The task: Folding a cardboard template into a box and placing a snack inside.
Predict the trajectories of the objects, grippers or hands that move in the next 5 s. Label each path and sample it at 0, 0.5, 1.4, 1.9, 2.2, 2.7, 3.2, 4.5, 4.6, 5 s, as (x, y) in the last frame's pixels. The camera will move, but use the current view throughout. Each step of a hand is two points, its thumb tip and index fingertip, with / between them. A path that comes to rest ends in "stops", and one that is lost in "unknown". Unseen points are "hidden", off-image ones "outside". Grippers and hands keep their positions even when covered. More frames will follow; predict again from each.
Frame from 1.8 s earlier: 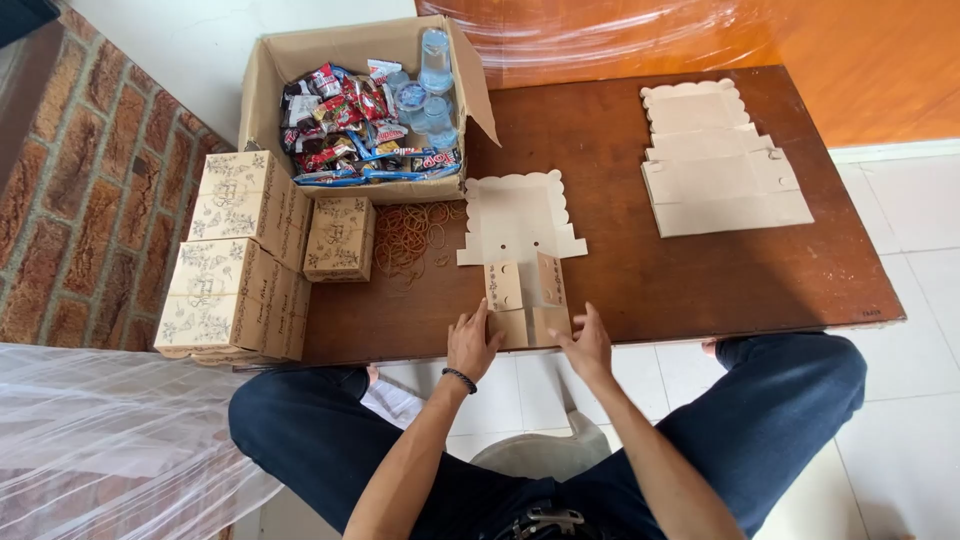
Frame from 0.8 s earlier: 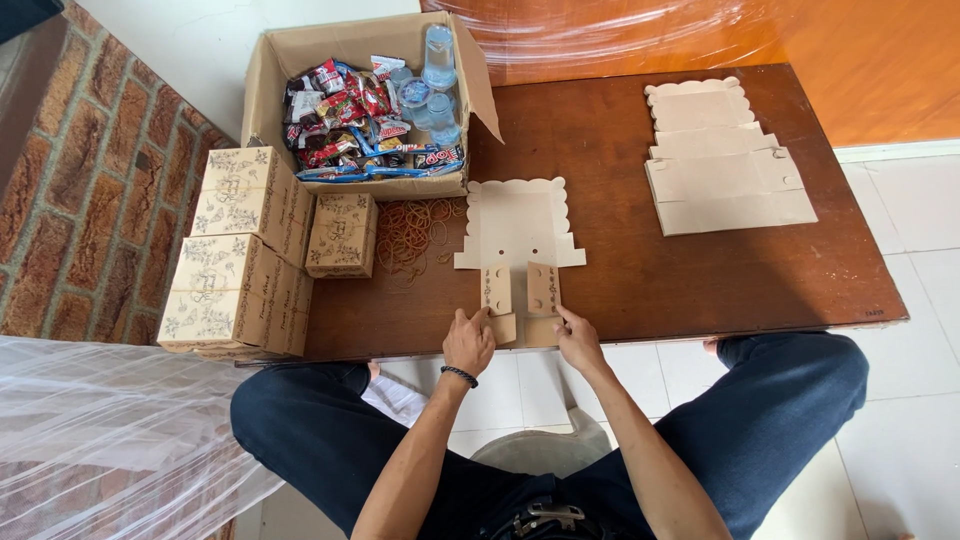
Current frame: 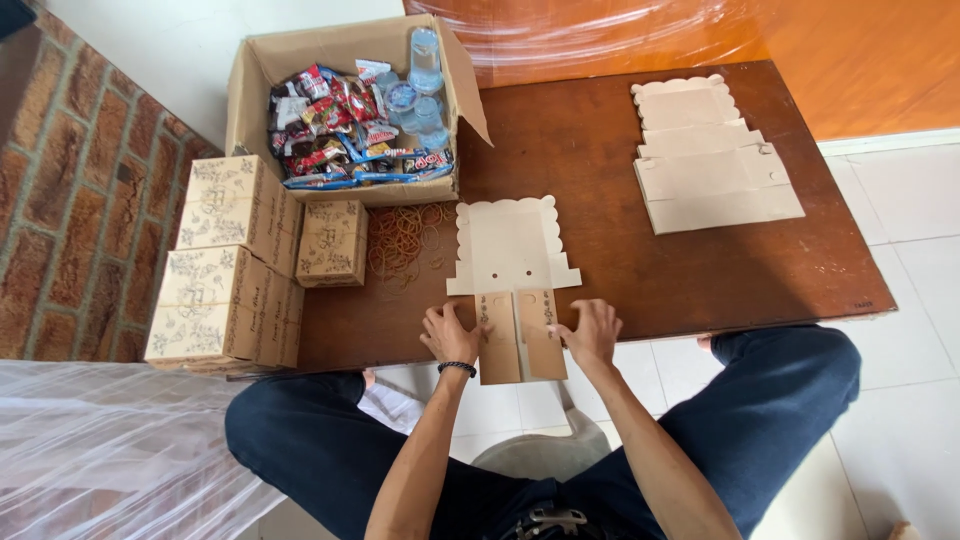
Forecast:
brown cardboard box template: (513, 289) (511, 287) (511, 287) (512, 286) (511, 284) (510, 285) (510, 285) (511, 313) (511, 319) (511, 330)
left hand: (483, 328)/(457, 310) (489, 324)/(459, 284) (491, 330)/(472, 263) (491, 332)/(474, 256) (491, 330)/(474, 257) (490, 330)/(475, 263) (489, 327)/(475, 274) (484, 322)/(480, 316) stops
right hand: (556, 327)/(572, 307) (545, 320)/(575, 278) (536, 325)/(543, 258) (539, 327)/(542, 248) (537, 327)/(541, 248) (536, 324)/(540, 256) (536, 321)/(540, 266) (541, 347)/(545, 309) (542, 346)/(546, 314) (542, 329)/(541, 313)

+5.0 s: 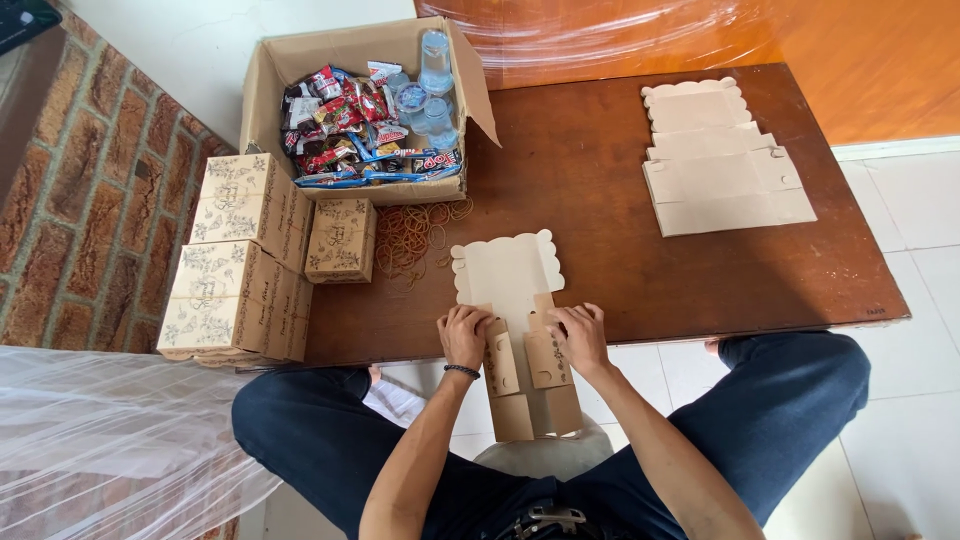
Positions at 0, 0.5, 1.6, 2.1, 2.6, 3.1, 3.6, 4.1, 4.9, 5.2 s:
left hand: (491, 317)/(489, 318) (491, 316)/(463, 291) (494, 318)/(490, 282) (496, 321)/(487, 267) (496, 319)/(480, 252) (497, 320)/(476, 257) (488, 314)/(496, 254) (490, 316)/(474, 244) (496, 313)/(472, 264) (494, 313)/(474, 276)
right hand: (549, 330)/(548, 314) (549, 322)/(567, 288) (543, 322)/(528, 270) (541, 326)/(531, 253) (539, 326)/(537, 244) (540, 324)/(539, 242) (541, 324)/(538, 242) (541, 325)/(539, 243) (543, 322)/(540, 260) (545, 320)/(544, 278)

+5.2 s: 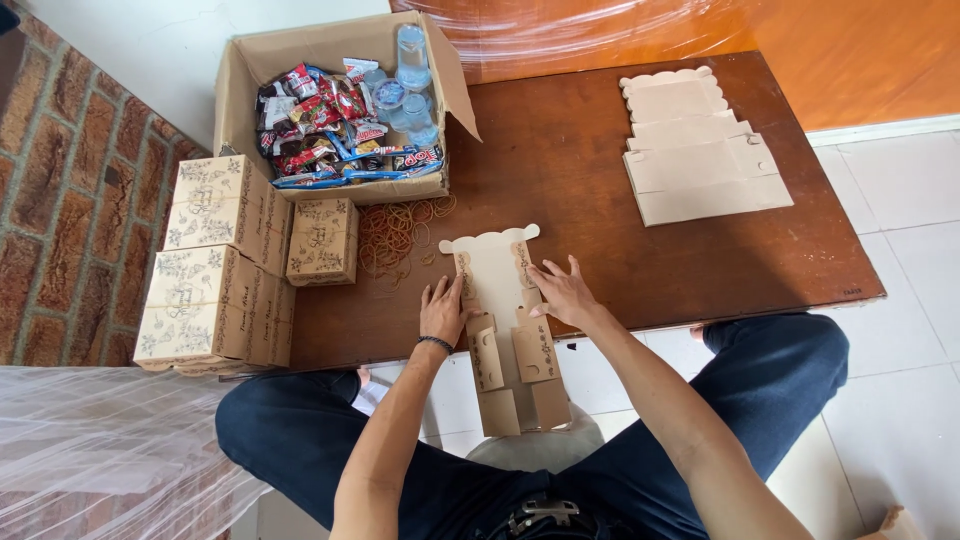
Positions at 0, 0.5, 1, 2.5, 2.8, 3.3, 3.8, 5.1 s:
brown cardboard box template: (506, 328) (507, 329) (505, 325) (504, 282) stops
left hand: (480, 311)/(459, 274) (482, 312)/(462, 292) (481, 308)/(463, 292) (486, 374)/(499, 344) (481, 370)/(500, 339) (472, 370)/(491, 339) (479, 353)/(480, 344) (473, 333)/(473, 313)
right hand: (532, 315)/(529, 274) (533, 315)/(532, 290) (536, 320)/(534, 291) (558, 378)/(530, 342) (561, 371)/(537, 335) (567, 366)/(541, 329) (553, 342)/(545, 333) (545, 330)/(553, 323)

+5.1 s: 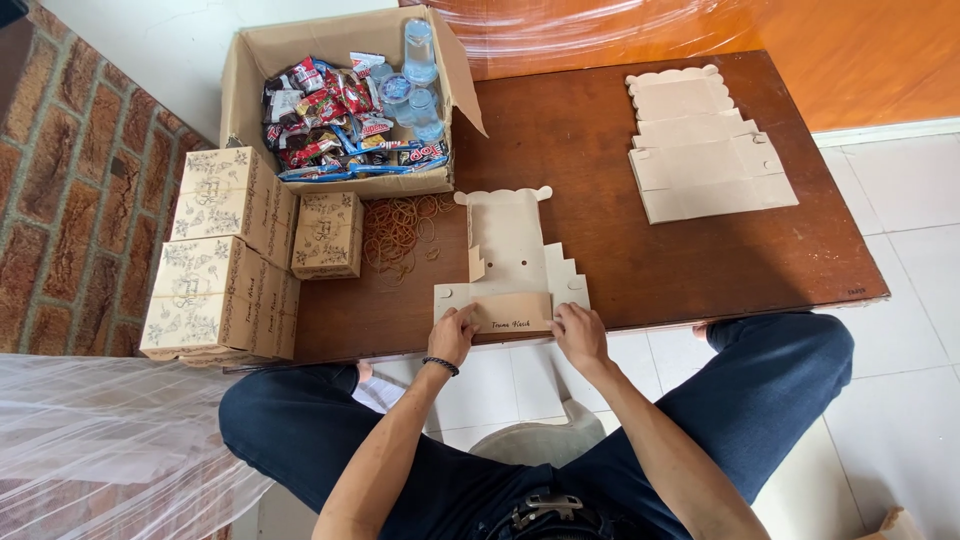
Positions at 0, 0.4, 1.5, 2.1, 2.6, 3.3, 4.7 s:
right hand: (548, 324)/(556, 317) (471, 367)/(473, 330) (505, 348)/(510, 331) (525, 349)/(536, 328) (544, 332)/(565, 318) (495, 279)/(488, 254) (524, 239)/(547, 200)

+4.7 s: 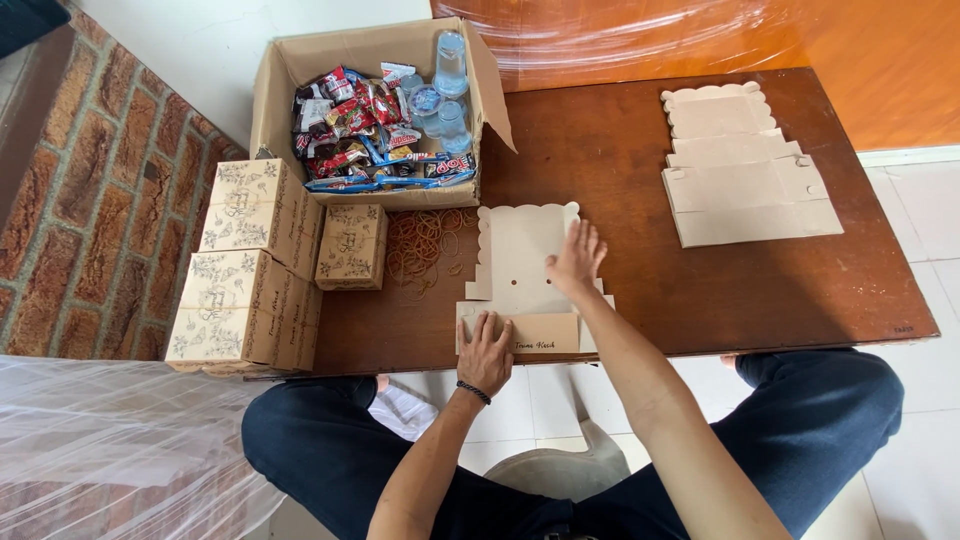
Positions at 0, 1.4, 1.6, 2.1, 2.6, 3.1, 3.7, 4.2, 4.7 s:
brown cardboard box template: (530, 293) (534, 294) (534, 299) (535, 323) (536, 339) (539, 339) (533, 335) stops
left hand: (506, 350)/(510, 324) (505, 349)/(510, 322) (504, 349)/(509, 322) (509, 350)/(513, 323) (506, 352)/(516, 325) (504, 351)/(534, 330) (500, 345)/(512, 321) stops
right hand: (551, 260)/(576, 220) (582, 273)/(580, 271) (582, 289)/(581, 284) (593, 339)/(572, 322) (605, 405)/(570, 361) (564, 363)/(570, 331) (550, 330)/(569, 309) (551, 315)/(565, 297) (531, 310)/(542, 296)

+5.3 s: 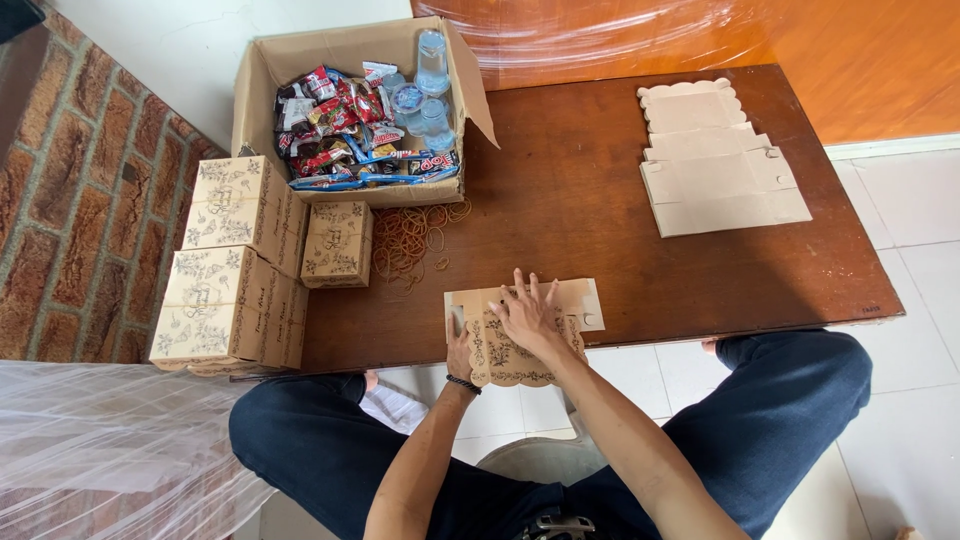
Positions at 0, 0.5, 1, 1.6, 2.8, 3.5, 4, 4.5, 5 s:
brown cardboard box template: (522, 326) (521, 324) (521, 326) (521, 328) (520, 300) stops
right hand: (491, 301)/(501, 291) (470, 307)/(479, 295) (461, 308)/(465, 294) (522, 394)/(500, 340) (525, 264)/(525, 265) (526, 302)/(510, 278) (502, 316)/(514, 288) (527, 297)/(547, 265) (537, 284)/(558, 257)

